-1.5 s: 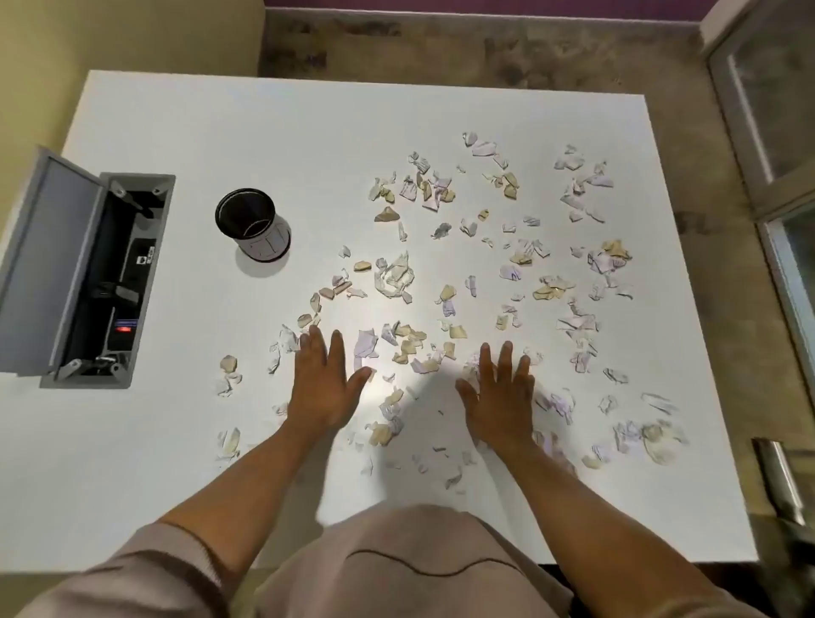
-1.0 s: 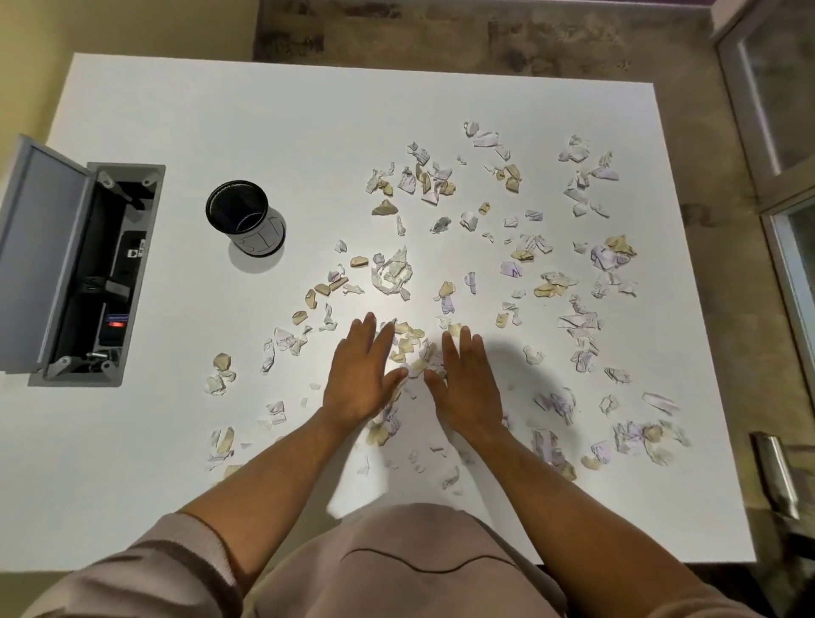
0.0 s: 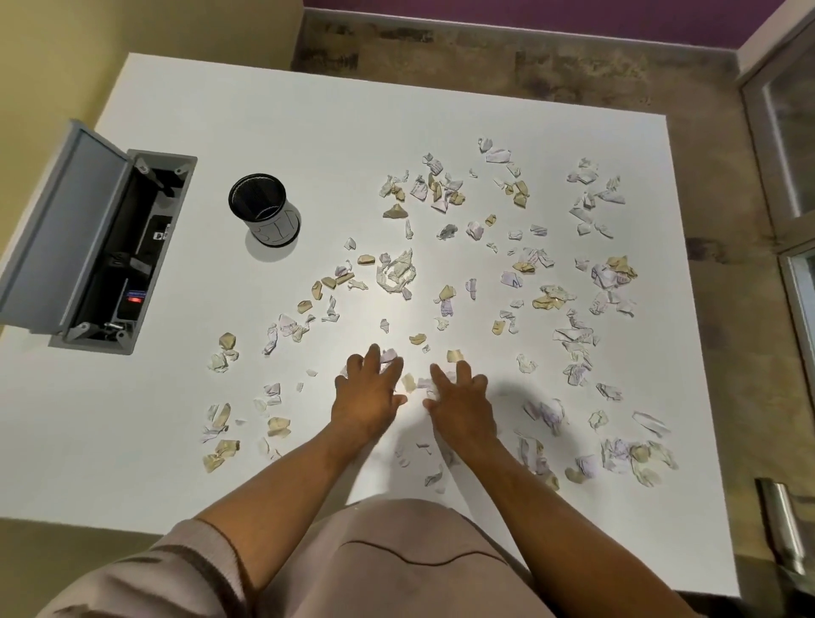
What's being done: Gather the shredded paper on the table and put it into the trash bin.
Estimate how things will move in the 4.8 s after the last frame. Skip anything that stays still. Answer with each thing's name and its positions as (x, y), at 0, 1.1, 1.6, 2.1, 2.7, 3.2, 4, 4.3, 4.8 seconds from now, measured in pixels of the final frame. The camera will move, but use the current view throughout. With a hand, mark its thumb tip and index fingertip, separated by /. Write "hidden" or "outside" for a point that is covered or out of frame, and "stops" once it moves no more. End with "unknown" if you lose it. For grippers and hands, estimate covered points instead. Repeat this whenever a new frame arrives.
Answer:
handful of paper scraps: (390, 370) (325, 328) (257, 205) (264, 208) stops
handful of paper scraps: (432, 381) (372, 329) (314, 245) (284, 196) (258, 207) stops
handful of paper scraps: (309, 302) (309, 302) (309, 302) (309, 302) (309, 302) (309, 302) (309, 302) (327, 326) (339, 319)
handful of paper scraps: (396, 273) (396, 273) (396, 273) (396, 273) (396, 273) (396, 273) (396, 273) (364, 306) (357, 310)
left hand: (405, 395)/(397, 365) (328, 315)/(325, 309) (256, 194)/(254, 192) (248, 191)/(250, 176) (222, 204)/(230, 198) (228, 268)/(232, 262) (294, 350)/(278, 316) (326, 302)/(319, 283) (334, 307)/(343, 291)
right hand: (425, 395)/(436, 364) (367, 322)/(366, 312) (303, 236)/(303, 225) (270, 193)/(272, 182) (263, 183)/(241, 171) (315, 238)/(316, 228) (332, 316)/(335, 294) (368, 274)/(386, 249) (358, 296)/(356, 271)

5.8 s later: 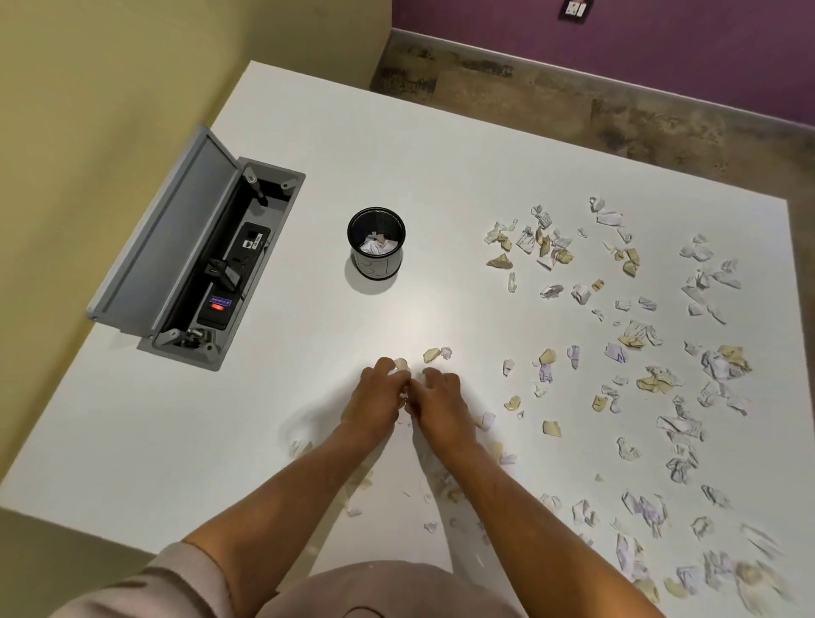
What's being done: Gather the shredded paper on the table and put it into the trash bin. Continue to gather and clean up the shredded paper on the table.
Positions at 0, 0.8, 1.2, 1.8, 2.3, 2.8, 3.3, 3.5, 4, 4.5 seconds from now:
handful of paper scraps: (401, 376) (376, 345) (370, 242) stops
handful of paper scraps: (415, 386) (437, 356) (437, 325) (436, 298) (402, 223) (376, 234) (378, 242) stops
handful of paper scraps: hidden hidden hidden hidden hidden hidden (359, 474) (359, 474) (361, 467) (364, 456)
handful of paper scraps: hidden hidden hidden hidden hidden hidden (453, 486) (453, 486) (448, 491) (443, 461)
left hand: (406, 399)/(409, 392) (390, 353)/(388, 340) (376, 253)/(377, 238) (358, 233)/(357, 224) (365, 350)/(356, 321) (364, 351)/(353, 318) (364, 352)/(356, 322) (372, 371)/(370, 340) (358, 421)/(366, 394) (352, 466)/(328, 439)
right hand: (413, 393)/(412, 389) (441, 353)/(442, 347) (441, 316)/(447, 308) (438, 291)/(446, 283) (400, 214)/(405, 210) (396, 231)/(372, 210) (431, 316)/(435, 298) (424, 368)/(428, 337) (449, 429)/(454, 396) (447, 473)/(474, 435)

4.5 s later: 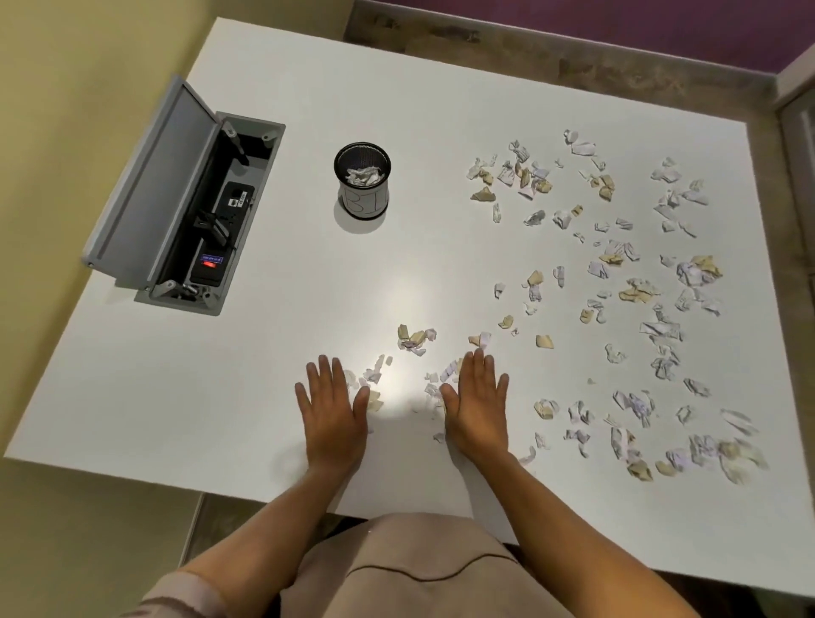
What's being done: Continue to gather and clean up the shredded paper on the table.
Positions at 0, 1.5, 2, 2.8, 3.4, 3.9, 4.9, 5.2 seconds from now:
handful of paper scraps: (371, 385) (398, 389) (403, 393) (373, 254) (364, 167) stops
handful of paper scraps: (446, 378) (425, 403) (424, 414) (431, 272) (418, 241) (404, 193) (366, 171) (366, 171)
left hand: (361, 391)/(335, 371) (391, 414)/(407, 384) (393, 402)/(398, 402) (382, 254)/(380, 245) (373, 174)/(357, 143) (341, 261)/(344, 257) (351, 294)/(346, 268) (360, 299)/(353, 276)
right hand: (451, 383)/(473, 353) (443, 436)/(436, 403) (444, 427)/(442, 423) (425, 276)/(425, 276) (415, 244)/(415, 244) (404, 194)/(402, 198) (423, 187)/(402, 166) (409, 282)/(424, 264)

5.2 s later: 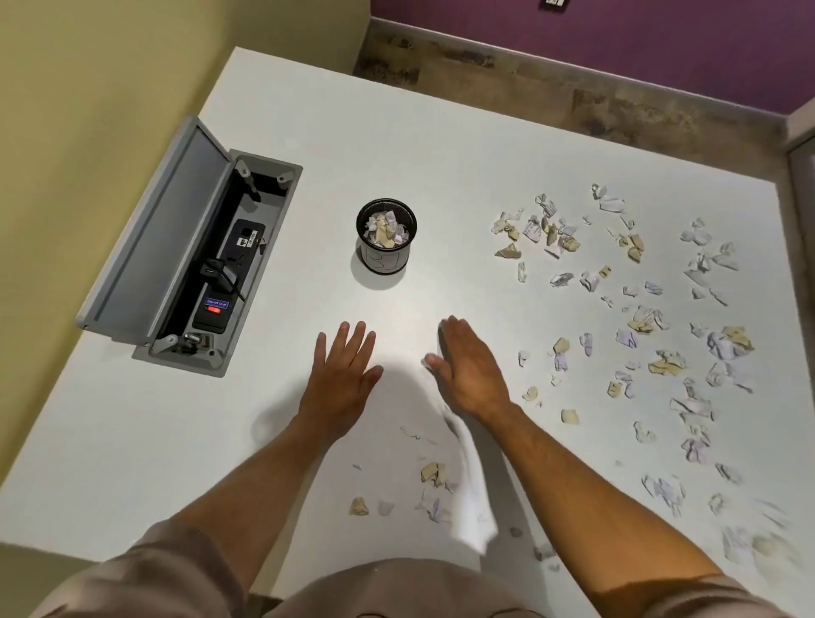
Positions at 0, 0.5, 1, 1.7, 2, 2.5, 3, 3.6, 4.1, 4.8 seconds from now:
small pile of paper scraps: (433, 488) (424, 491) (442, 494) (451, 502) (449, 533) (445, 513) (443, 514) (441, 502) (449, 468) (412, 243)
left hand: (376, 365)/(369, 336) (401, 475)/(411, 438) (388, 509)/(363, 456) (469, 538)/(456, 452) (456, 560)/(465, 499) (432, 555)/(426, 496) (430, 525)/(438, 521) (430, 508)/(434, 514) (448, 477)/(448, 471) (411, 252)/(403, 241)
right hand: (431, 353)/(445, 328) (431, 484)/(428, 436) (511, 543)/(551, 507) (493, 523)/(494, 474) (479, 554)/(481, 513) (472, 563)/(496, 504) (448, 528)/(451, 508) (463, 515)/(462, 531) (454, 475)/(452, 468) (407, 252)/(416, 246)

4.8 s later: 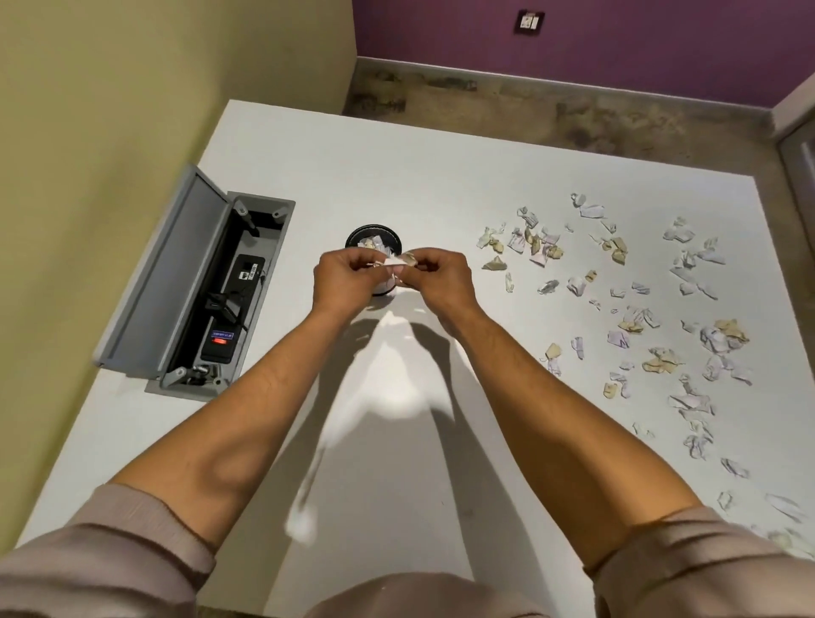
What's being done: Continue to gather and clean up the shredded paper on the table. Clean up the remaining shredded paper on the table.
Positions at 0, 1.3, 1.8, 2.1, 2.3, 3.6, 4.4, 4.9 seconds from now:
small pile of paper scraps: (395, 264) (374, 253) stops
tiny white paper bits: hidden hidden (456, 518) (456, 518) (456, 518) hidden (426, 530) (476, 542)
left hand: (393, 272)/(385, 262) (360, 334)/(373, 321) (387, 439)/(386, 405) (386, 444)/(384, 409) (383, 458)/(379, 420) (404, 520)/(421, 513) (410, 507)/(426, 512) (474, 525)/(480, 521)
right hand: (390, 273)/(398, 266) (461, 334)/(452, 323) (502, 483)/(502, 466) (472, 548)/(510, 504) (431, 543)/(471, 490) (463, 523)/(466, 489) (473, 502)/(444, 517) (477, 500)/(450, 496)

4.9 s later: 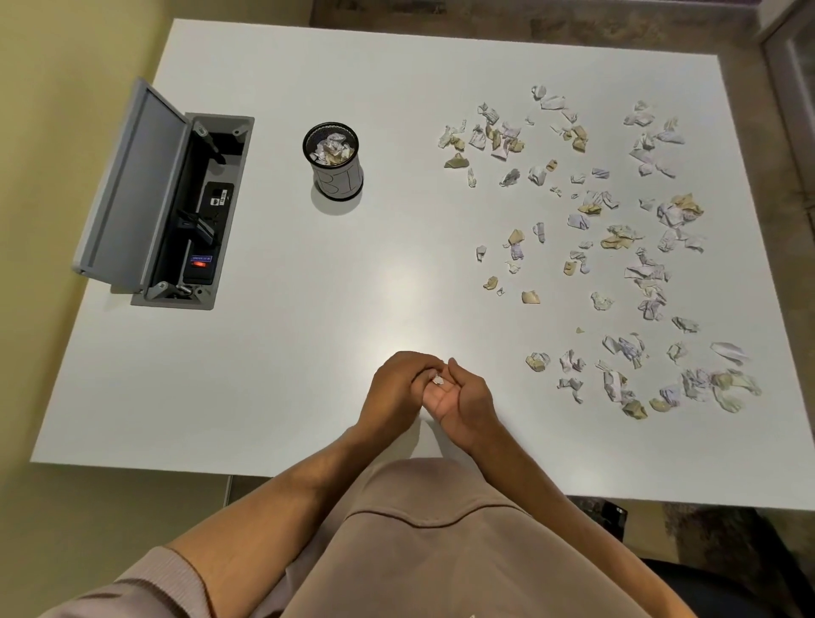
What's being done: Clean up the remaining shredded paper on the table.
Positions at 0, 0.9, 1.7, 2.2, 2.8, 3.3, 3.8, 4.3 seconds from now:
tiny white paper bits: (438, 380) (469, 396) (489, 415) (493, 420) (489, 416) (487, 408) (493, 406) (494, 404)
left hand: (437, 369)/(445, 370) (412, 415)/(382, 373) (403, 396)/(400, 387) (385, 424)/(398, 423) (447, 404)/(454, 415) (465, 402)/(468, 394) (402, 407)/(396, 398) (396, 419)/(405, 415)
right hand: (446, 363)/(422, 364) (473, 377)/(448, 382) (487, 392)/(463, 401) (489, 396)/(464, 405) (482, 394)/(459, 404) (481, 386)/(456, 392) (485, 384)/(464, 394) (487, 384)/(466, 392)

